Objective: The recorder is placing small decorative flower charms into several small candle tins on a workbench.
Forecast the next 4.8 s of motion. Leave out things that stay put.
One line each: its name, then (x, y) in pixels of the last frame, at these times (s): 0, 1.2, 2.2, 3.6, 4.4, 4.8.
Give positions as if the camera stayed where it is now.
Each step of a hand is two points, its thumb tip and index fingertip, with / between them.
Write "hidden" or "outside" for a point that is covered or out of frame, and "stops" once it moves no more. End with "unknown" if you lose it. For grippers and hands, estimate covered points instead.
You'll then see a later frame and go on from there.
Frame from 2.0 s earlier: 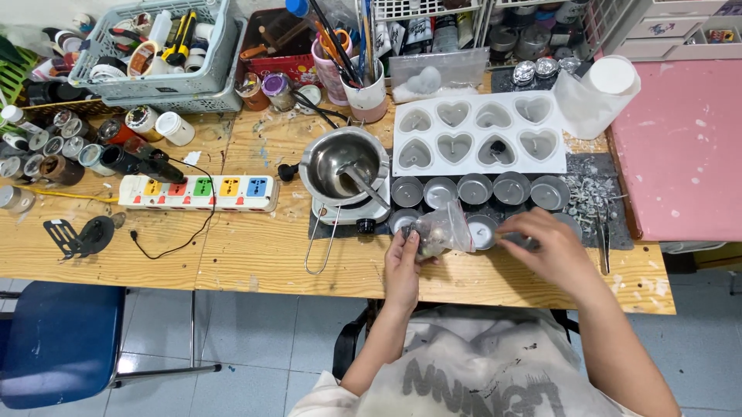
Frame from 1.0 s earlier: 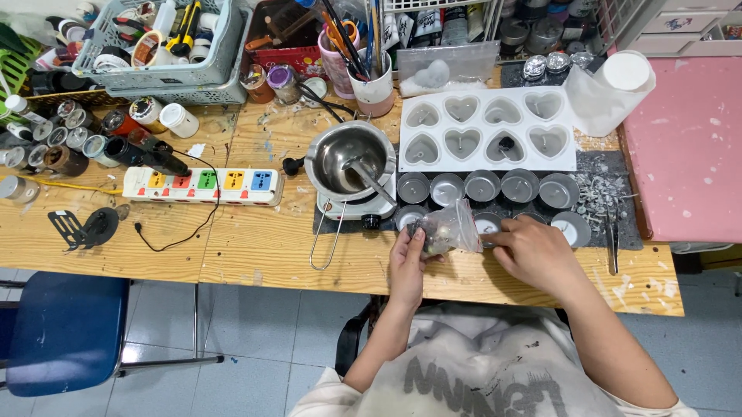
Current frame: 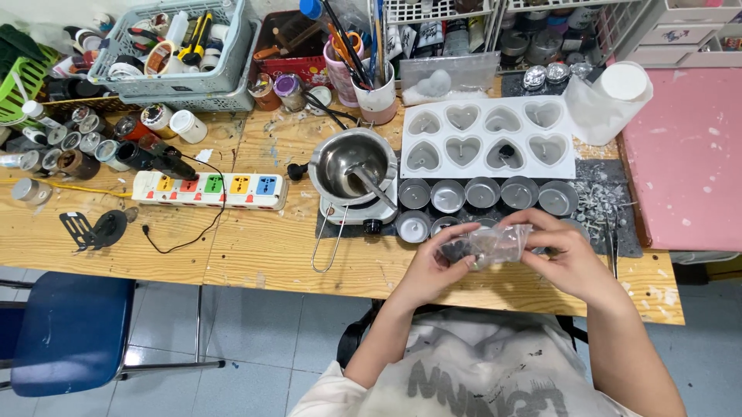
small clear zip bag of charms: (487, 246) (487, 240) (481, 255) (477, 254) (444, 241) (443, 240)
black flower charm: hidden hidden hidden (510, 253) (598, 225) (586, 223)
left hand: (473, 261)/(477, 228) (471, 257)/(478, 241) (464, 263)/(459, 264) (445, 244)/(472, 251) (417, 238)/(445, 239) (417, 238)/(446, 238)
right hand: (518, 257)/(502, 243) (511, 247)/(498, 231) (485, 264)/(477, 247) (517, 261)/(510, 246) (605, 234)/(611, 220) (593, 233)/(597, 224)

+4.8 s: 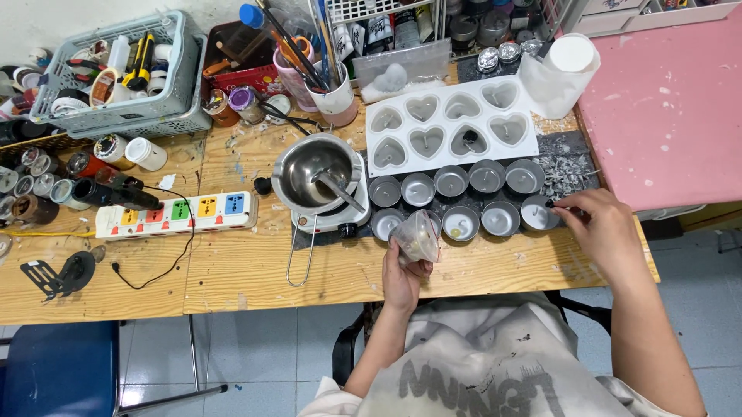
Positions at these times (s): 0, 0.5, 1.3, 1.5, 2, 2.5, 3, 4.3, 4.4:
small clear zip bag of charms: (416, 237) (417, 238) (419, 238) (421, 239) (459, 233) (485, 236) (440, 221) (413, 233) (414, 233)
black flower charm: (550, 204) (538, 209) stops
yellow flower charm: hidden hidden hidden hidden hidden hidden (507, 220) (455, 225) (455, 225)
left hand: (390, 240)/(419, 236) (390, 241)/(418, 238) (391, 241)/(419, 237) (393, 240)/(420, 240) (424, 228)/(449, 237) (468, 244)/(468, 231) (429, 232)/(429, 228) (406, 245)/(411, 241) (406, 246)/(413, 242)
right hand: (557, 212)/(560, 203) (544, 217)/(547, 213) (552, 232)/(549, 216) (548, 231)/(548, 215) (561, 233)/(559, 219) (517, 249)/(504, 234) (509, 230)/(504, 214) (461, 233)/(454, 220) (461, 233)/(455, 221)

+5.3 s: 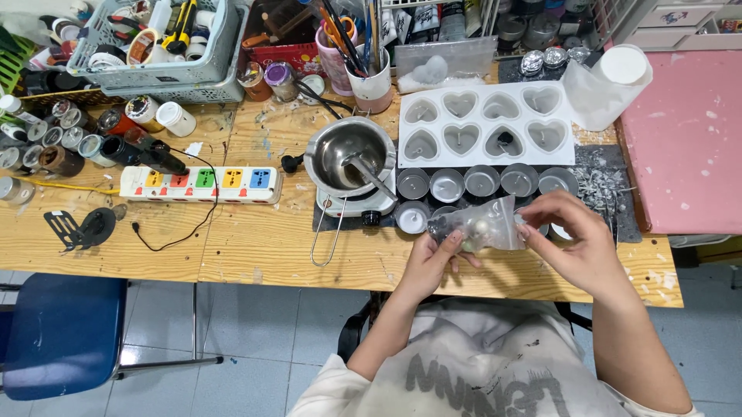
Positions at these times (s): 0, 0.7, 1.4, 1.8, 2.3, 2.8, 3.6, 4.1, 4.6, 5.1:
small clear zip bag of charms: (478, 227) (493, 240) (497, 238) (500, 238) (496, 241) (501, 242) (460, 240) (455, 244) stops
black flower charm: hidden hidden hidden hidden hidden hidden (577, 204) (533, 215) stops
left hand: (457, 234)/(469, 233) (461, 234)/(478, 245) (461, 225)/(476, 222) (459, 225)/(468, 221) (470, 229)/(466, 231) (472, 235)/(466, 232) (431, 230)/(435, 235) stops
right hand: (523, 231)/(523, 216) (511, 249)/(500, 235) (508, 244)/(499, 224) (508, 242)/(503, 223) (500, 248)/(494, 230) (502, 248)/(496, 225) (591, 208)/(594, 201) (539, 220)/(541, 211) (551, 225)/(546, 211) (549, 235)/(541, 218)

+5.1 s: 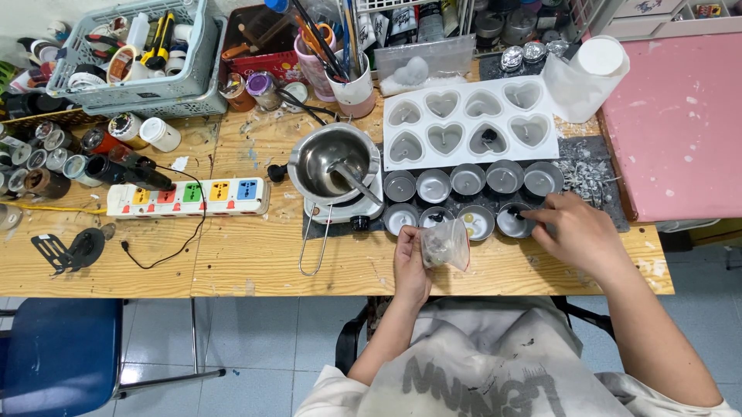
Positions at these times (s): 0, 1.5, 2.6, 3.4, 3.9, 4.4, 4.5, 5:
small clear zip bag of charms: (444, 244) (486, 236) (497, 227) (498, 225) (492, 232) (486, 232) stops
left hand: (417, 233)/(422, 235) (449, 218)/(449, 217) (467, 235)/(471, 216) (473, 244)/(473, 232) (467, 241)/(469, 230) (466, 245)/(460, 237) (464, 243)/(462, 233) (451, 240)/(452, 228)
right hand: (536, 230)/(528, 214) (528, 241)/(525, 227) (516, 237)/(507, 222) (510, 236)/(498, 222) (502, 247)/(490, 231) (492, 246)/(484, 233) (491, 246)/(482, 234) (491, 240)/(483, 225)

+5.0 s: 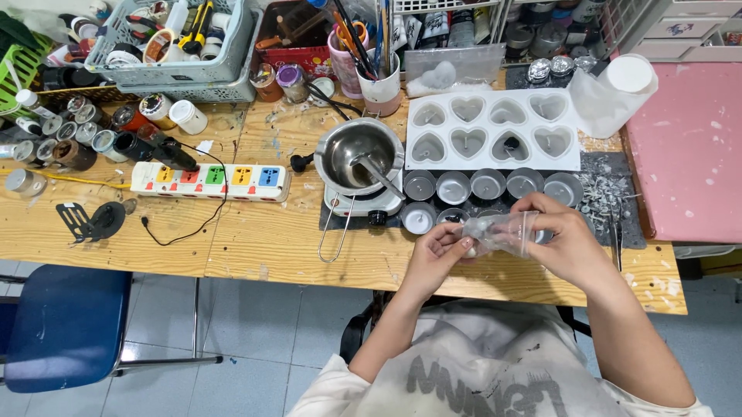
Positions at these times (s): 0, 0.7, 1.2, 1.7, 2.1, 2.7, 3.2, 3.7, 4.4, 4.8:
small clear zip bag of charms: (501, 233) (497, 236) (487, 234) (466, 224) (415, 243) (391, 246) (392, 244) (392, 245) (395, 245) (450, 229)
black bow-shaped charm: hidden hidden hidden (491, 226) (511, 203) (427, 203) (408, 218) (408, 220) (413, 225) (413, 225)
left hand: (466, 241)/(467, 230) (464, 242)/(471, 238) (455, 235)/(462, 231) (428, 228)/(439, 233) (391, 243)/(399, 232) (369, 256)/(374, 247) (369, 256)/(372, 244) (369, 256)/(372, 245) (372, 255)/(375, 246) (417, 230)/(422, 225)
right hand: (507, 243)/(500, 228) (505, 249)/(498, 234) (488, 246)/(479, 232) (506, 237)/(495, 224) (527, 208)/(522, 199) (440, 209)/(431, 204) (414, 222)/(410, 218) (424, 218)/(414, 217) (437, 217)/(418, 209) (494, 254)/(483, 240)

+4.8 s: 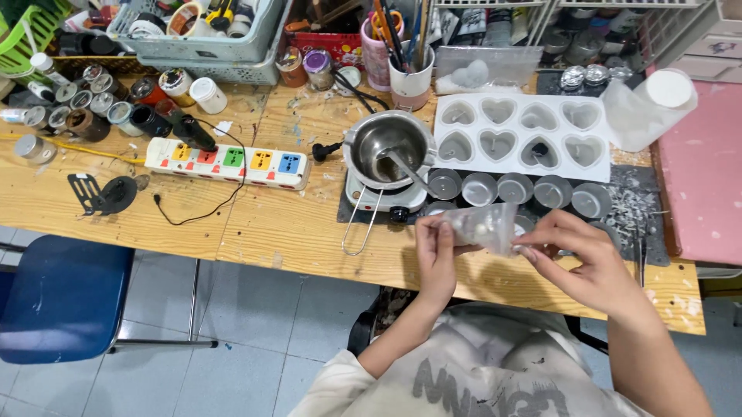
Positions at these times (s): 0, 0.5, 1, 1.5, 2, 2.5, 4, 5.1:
small clear zip bag of charms: (478, 227) (526, 217) (532, 223) (527, 218) (521, 221) (471, 215) (436, 227) (477, 222)
small pale translucent charm: hidden hidden hidden hidden hidden (629, 192) (471, 225) hidden
left hand: (443, 226)/(448, 221) (496, 214)/(494, 194) (511, 230)/(505, 222) (506, 229)/(507, 215) (502, 229)/(505, 211) (454, 224)/(455, 208) (426, 235)/(426, 219) (455, 232)/(454, 217)
right hand: (530, 255)/(519, 241) (563, 231)/(554, 219) (545, 234)/(542, 217) (549, 224)/(540, 202) (539, 224)/(531, 209) (635, 202)/(643, 181) (484, 242)/(471, 228) (522, 232)/(517, 215)

